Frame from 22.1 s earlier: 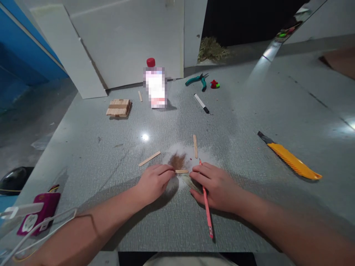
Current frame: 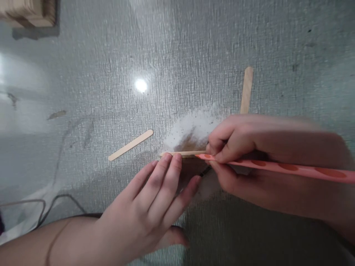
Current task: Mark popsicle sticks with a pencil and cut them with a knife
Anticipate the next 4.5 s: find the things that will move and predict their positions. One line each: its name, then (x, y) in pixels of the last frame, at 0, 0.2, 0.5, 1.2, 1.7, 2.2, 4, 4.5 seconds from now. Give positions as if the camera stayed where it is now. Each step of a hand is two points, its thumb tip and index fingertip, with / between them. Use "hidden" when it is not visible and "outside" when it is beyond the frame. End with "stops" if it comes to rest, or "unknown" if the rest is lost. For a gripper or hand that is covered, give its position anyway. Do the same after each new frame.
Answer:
wooden popsicle stick: (188, 153) (188, 153) (189, 153) (188, 153) (188, 153) (188, 153) (195, 152) (197, 150)
clear triangular ruler: (191, 166) (191, 167) (191, 166) (192, 166) (191, 166) (191, 166) (194, 166) (200, 165)
left hand: (187, 238)/(193, 175) (185, 237)/(193, 174) (185, 238)/(194, 176) (188, 239)/(193, 177) (183, 237)/(194, 177) (184, 239)/(194, 176) (189, 228)/(195, 179) (186, 218)/(192, 180)

